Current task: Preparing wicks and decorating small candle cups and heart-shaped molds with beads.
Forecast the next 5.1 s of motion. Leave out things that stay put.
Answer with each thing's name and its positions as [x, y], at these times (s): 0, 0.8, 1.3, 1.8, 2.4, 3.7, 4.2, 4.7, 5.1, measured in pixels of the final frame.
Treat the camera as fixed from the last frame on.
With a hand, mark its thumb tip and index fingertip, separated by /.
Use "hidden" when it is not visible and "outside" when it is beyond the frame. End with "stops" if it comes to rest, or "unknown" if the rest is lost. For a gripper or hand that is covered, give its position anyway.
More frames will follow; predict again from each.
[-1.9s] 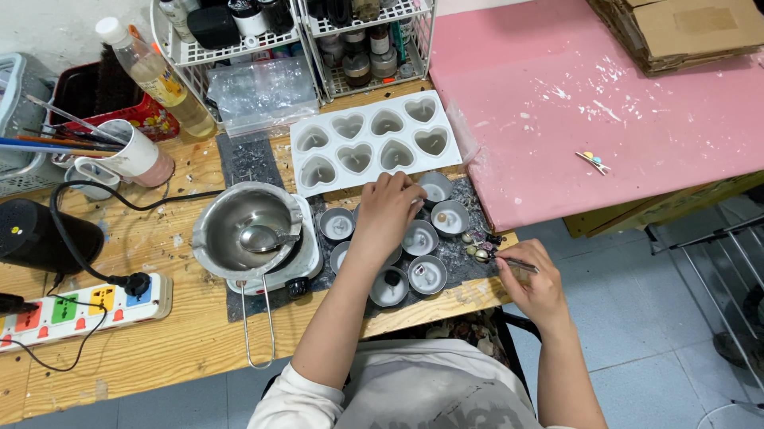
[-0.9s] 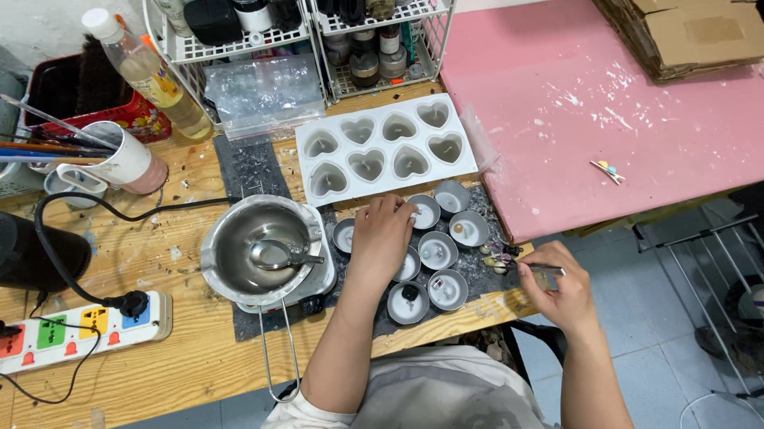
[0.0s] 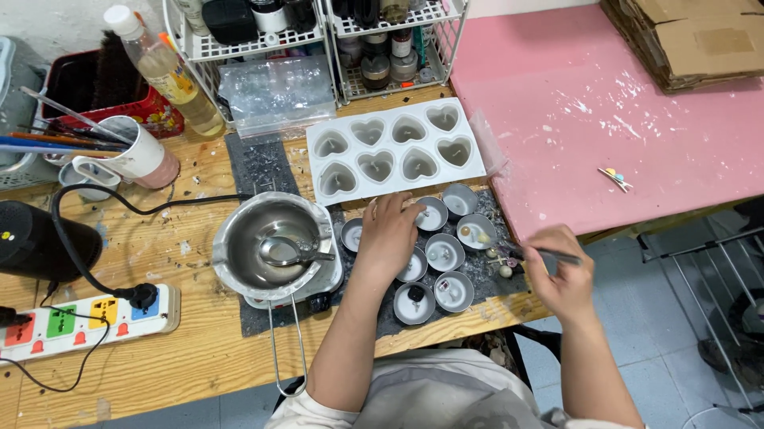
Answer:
metal tweezers: [541, 251] [468, 214] [539, 211] [577, 232] [547, 264] [547, 273] [563, 282] [436, 278] [428, 276]
yellow-green bead: [483, 237] [434, 217] stops
pink bead: hidden hidden hidden hidden [510, 258] [511, 263] [507, 265] [403, 278] [402, 276]
left hand: [414, 229]/[421, 206] [424, 241]/[431, 221] [424, 242]/[431, 222] [428, 241]/[434, 220] [428, 230]/[429, 196] [436, 226]/[439, 203] [418, 242]/[428, 215] [384, 302]/[390, 274] [400, 300]/[401, 273]
right hand: [527, 246]/[530, 245] [462, 218]/[464, 209] [528, 209]/[530, 204] [572, 227]/[574, 225] [541, 264]/[544, 260] [536, 269]/[541, 267] [549, 274]/[552, 273] [430, 279]/[431, 275] [422, 280]/[425, 272]

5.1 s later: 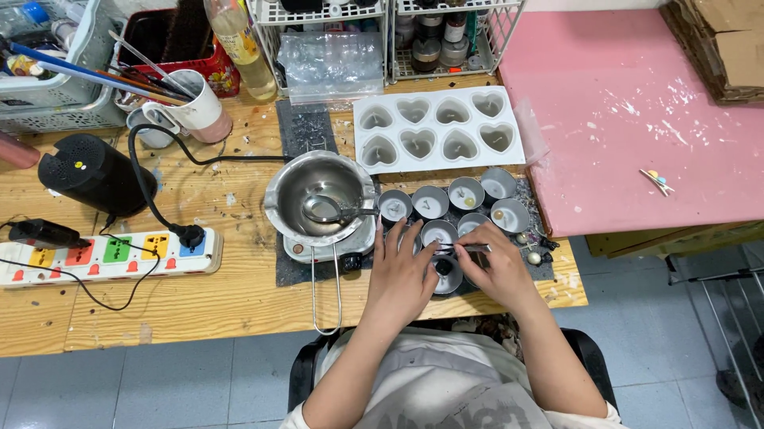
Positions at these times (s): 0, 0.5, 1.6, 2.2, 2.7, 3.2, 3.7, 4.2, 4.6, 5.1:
metal tweezers: [463, 248] [519, 244] [570, 252] [579, 276] [541, 288] [533, 281] [499, 267] [484, 262] [490, 260] [605, 274]
left hand: [432, 269]/[436, 244] [435, 267]/[438, 248] [439, 256]/[434, 236] [477, 259]/[478, 241] [475, 257]/[480, 248] [468, 271]/[479, 255] [424, 251]/[428, 241] [425, 253]/[429, 243] [424, 255]/[427, 241] [445, 298]/[430, 256]
right hand: [457, 251]/[461, 244] [515, 242]/[519, 239] [562, 250]/[568, 245] [562, 264]/[571, 259] [532, 284]/[545, 282] [529, 279]/[538, 274] [485, 262]/[487, 255] [472, 260]/[473, 255] [477, 260]/[482, 250] [604, 267]/[611, 262]

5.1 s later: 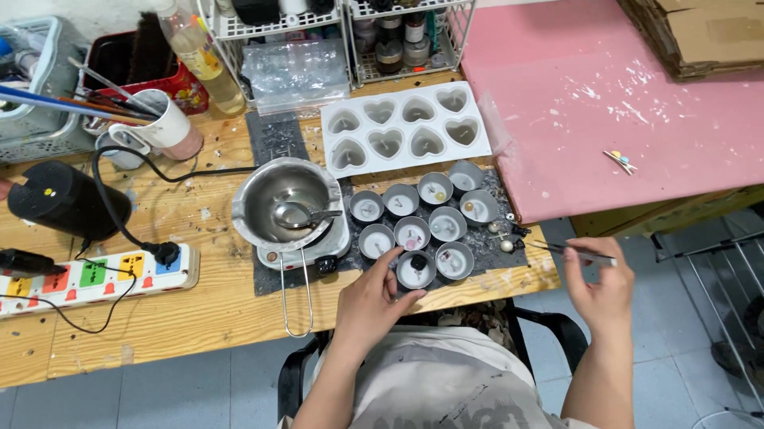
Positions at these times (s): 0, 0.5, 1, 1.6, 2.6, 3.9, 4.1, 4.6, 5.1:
metal tweezers: [573, 253] [560, 245] [550, 225] [402, 218] [398, 235] [397, 231] [397, 229] [408, 224] [401, 235]
black bow-shaped bead: [517, 230] [517, 230] [488, 219] [379, 242] stops
left hand: [419, 291]/[402, 250] [421, 292]/[407, 255] [397, 292]/[371, 257] [392, 292]/[367, 259] [393, 291]/[367, 258] [393, 290]/[367, 256] [393, 282]/[370, 252] [390, 264]/[369, 245] [389, 262]/[369, 241]
right hand: [571, 246]/[577, 241] [550, 242]/[554, 238] [543, 219]/[550, 215] [396, 225]/[392, 214] [396, 242]/[392, 234] [391, 239]/[388, 231] [391, 237]/[388, 228] [403, 231]/[400, 222] [394, 243]/[395, 239]

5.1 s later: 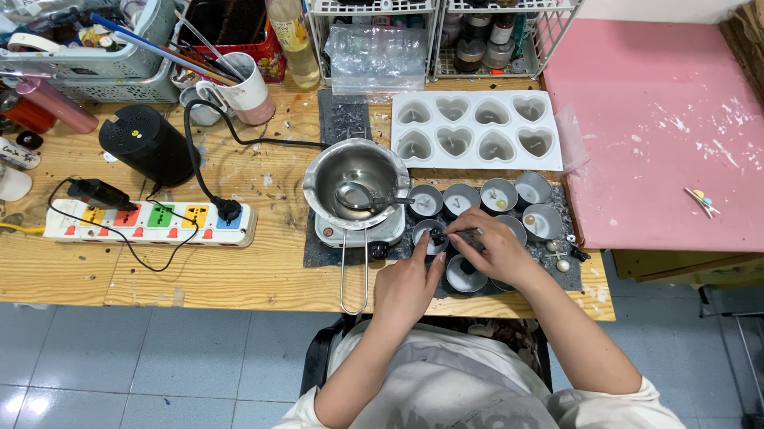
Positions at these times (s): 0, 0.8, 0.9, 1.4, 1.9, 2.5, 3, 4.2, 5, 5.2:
metal tweezers: [461, 234] [477, 232] [505, 230] [627, 265] [630, 265] [471, 204] [442, 196] stops
black bow-shaped bead: [579, 254] [579, 254] [579, 254] [579, 254] [586, 250] [435, 204] [422, 205] stops
left hand: [443, 258]/[424, 234] [440, 262]/[422, 233] [439, 266]/[422, 236] [442, 273]/[429, 239] [446, 275]/[431, 239] [465, 272]/[440, 235] [462, 247]/[425, 219] [464, 248]/[426, 221] stops
right hand: [453, 240]/[454, 237] [474, 238]/[473, 228] [501, 236]/[504, 226] [623, 265]/[634, 257] [622, 265]/[628, 259] [473, 207]/[476, 200] [438, 202]/[440, 195] [441, 200]/[440, 193] [450, 203]/[443, 192] [447, 206]/[438, 194]

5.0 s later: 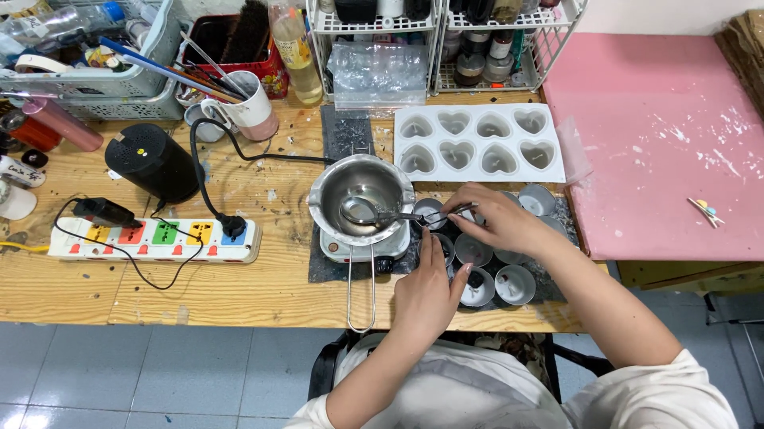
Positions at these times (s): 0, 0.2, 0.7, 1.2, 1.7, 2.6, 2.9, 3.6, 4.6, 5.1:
metal tweezers: [451, 212] [446, 212] [442, 209] [442, 206] [441, 205] [446, 199] [525, 189] [620, 288] [610, 272] [616, 273]
left hand: [468, 267]/[430, 238] [469, 267]/[430, 240] [469, 268]/[430, 240] [468, 269]/[430, 240] [468, 269]/[430, 240] [468, 268]/[431, 241] [466, 269]/[438, 239] [486, 287]/[489, 270] [492, 285]/[496, 270] [483, 282]/[487, 267]
right hand: [453, 219]/[446, 208] [450, 222]/[440, 210] [446, 215]/[436, 207] [446, 211]/[436, 205] [444, 211]/[435, 205] [453, 203]/[442, 198] [521, 198]/[514, 187] [614, 287]/[620, 279] [600, 272]/[608, 266] [605, 270]/[609, 265]

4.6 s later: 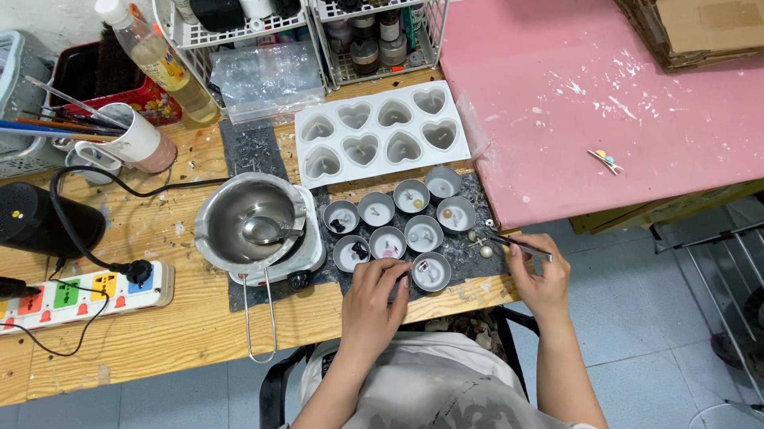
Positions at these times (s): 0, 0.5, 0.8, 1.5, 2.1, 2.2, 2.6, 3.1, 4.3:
metal tweezers: [522, 244] [529, 243] [521, 229] [405, 204] [406, 210] [406, 210] [408, 209] [406, 209] [557, 210]
small silvery bead: [488, 234] [493, 232] [466, 216] [384, 219] hidden hidden hidden hidden hidden
left hand: [405, 283]/[407, 266] [397, 281]/[398, 265] [389, 280]/[386, 259] [393, 254]/[367, 211] [393, 242]/[373, 196] [394, 239]/[375, 192] [393, 235]/[381, 191] [392, 235]/[384, 193] [392, 219]/[390, 205]
right hand: [513, 245]/[518, 238] [519, 242]/[522, 236] [510, 225]/[514, 221] [406, 207]/[407, 198] [406, 214]/[402, 202] [405, 214]/[403, 202] [405, 215]/[402, 203] [403, 216]/[402, 205] [555, 213]/[564, 201]

